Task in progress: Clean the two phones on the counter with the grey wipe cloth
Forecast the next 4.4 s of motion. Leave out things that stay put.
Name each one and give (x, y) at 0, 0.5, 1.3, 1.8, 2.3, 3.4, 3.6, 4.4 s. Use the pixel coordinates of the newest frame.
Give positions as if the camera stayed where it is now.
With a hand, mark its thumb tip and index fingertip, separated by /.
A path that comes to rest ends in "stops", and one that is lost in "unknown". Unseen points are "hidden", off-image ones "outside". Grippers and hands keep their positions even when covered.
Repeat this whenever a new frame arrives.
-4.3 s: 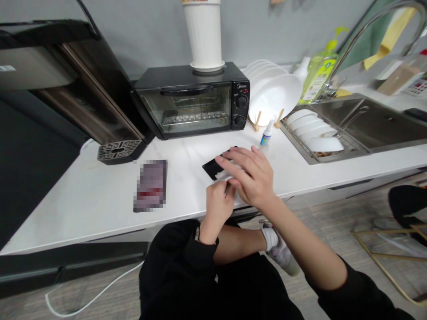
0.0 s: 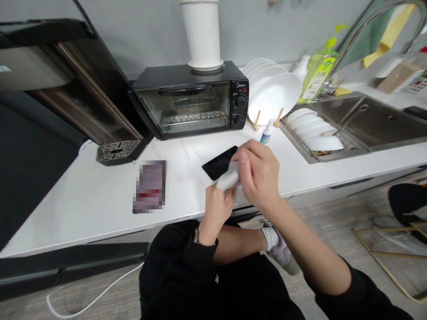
grey wipe cloth: (229, 177) (229, 190) (264, 168) (246, 170) (245, 177) (227, 189) (246, 161) (232, 181)
grey phone case with black rim: hidden (223, 179) (242, 175) (237, 183) (240, 183) (242, 178) (237, 182) (243, 176)
right hand: (241, 152)/(233, 165) (233, 162)/(231, 175) (272, 145)/(265, 165) (252, 185)/(246, 174) (248, 195)/(242, 187) (230, 206)/(227, 191) (237, 187)/(236, 179) (239, 200)/(235, 187)

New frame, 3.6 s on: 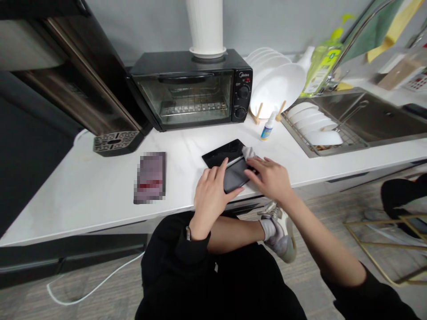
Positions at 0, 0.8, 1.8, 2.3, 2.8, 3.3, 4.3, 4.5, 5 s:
grey wipe cloth: (248, 154) (233, 173) (227, 177) (249, 154) (224, 176) (250, 152) (246, 158) (236, 161) (226, 178)
right hand: (239, 179)/(237, 171) (241, 192)/(236, 179) (232, 192)/(229, 178) (236, 179)/(236, 170) (229, 188)/(228, 180) (237, 177)/(237, 171) (239, 176)/(236, 174) (239, 179)/(234, 175) (237, 185)/(231, 181)

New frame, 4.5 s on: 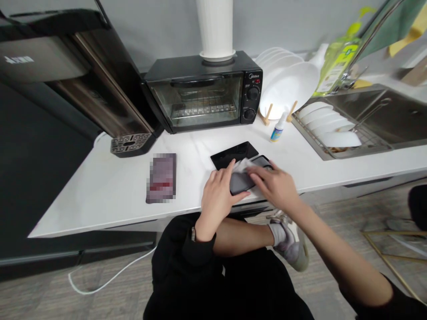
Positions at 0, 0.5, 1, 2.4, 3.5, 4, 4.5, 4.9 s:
grey wipe cloth: (244, 165) (234, 182) (269, 162) (280, 162) (280, 162) (280, 162) (280, 162) (267, 153)
grey phone case with black rim: (247, 177) (253, 176) (239, 180) (226, 180) hidden hidden hidden hidden
black smartphone: (234, 156) (234, 156) (234, 156) (247, 180) (224, 178) (225, 181) (228, 181) (236, 173)
left hand: (242, 191)/(234, 162) (241, 192)/(234, 162) (233, 196)/(224, 170) (235, 200)/(211, 179) (233, 199)/(221, 183) (228, 202)/(223, 184) (229, 206)/(226, 186) (239, 191)/(229, 172)
right hand: (248, 183)/(242, 179) (246, 190)/(240, 186) (292, 165)/(282, 160) (234, 177)/(238, 157) (220, 169)/(228, 154) (231, 159)/(234, 155) (243, 159)/(237, 150) (277, 156)/(270, 153)

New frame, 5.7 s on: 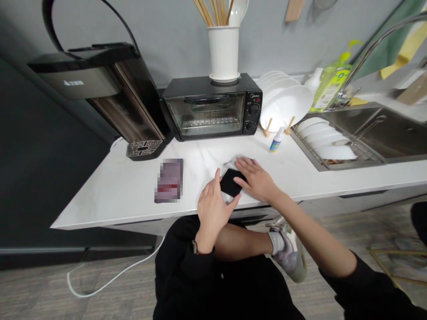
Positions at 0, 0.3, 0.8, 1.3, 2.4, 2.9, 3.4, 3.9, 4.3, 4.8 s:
grey wipe cloth: (235, 163) (234, 178) (234, 179) (229, 185) (233, 179) (227, 183) (224, 181) (223, 180) (224, 164) (243, 159)
right hand: (235, 182)/(233, 165) (242, 194)/(233, 178) (239, 197)/(233, 178) (232, 203)/(228, 182) (238, 199)/(233, 178) (225, 209)/(224, 181) (222, 203)/(221, 179) (222, 206)/(220, 180) (226, 180)/(228, 164) (235, 174)/(236, 161)

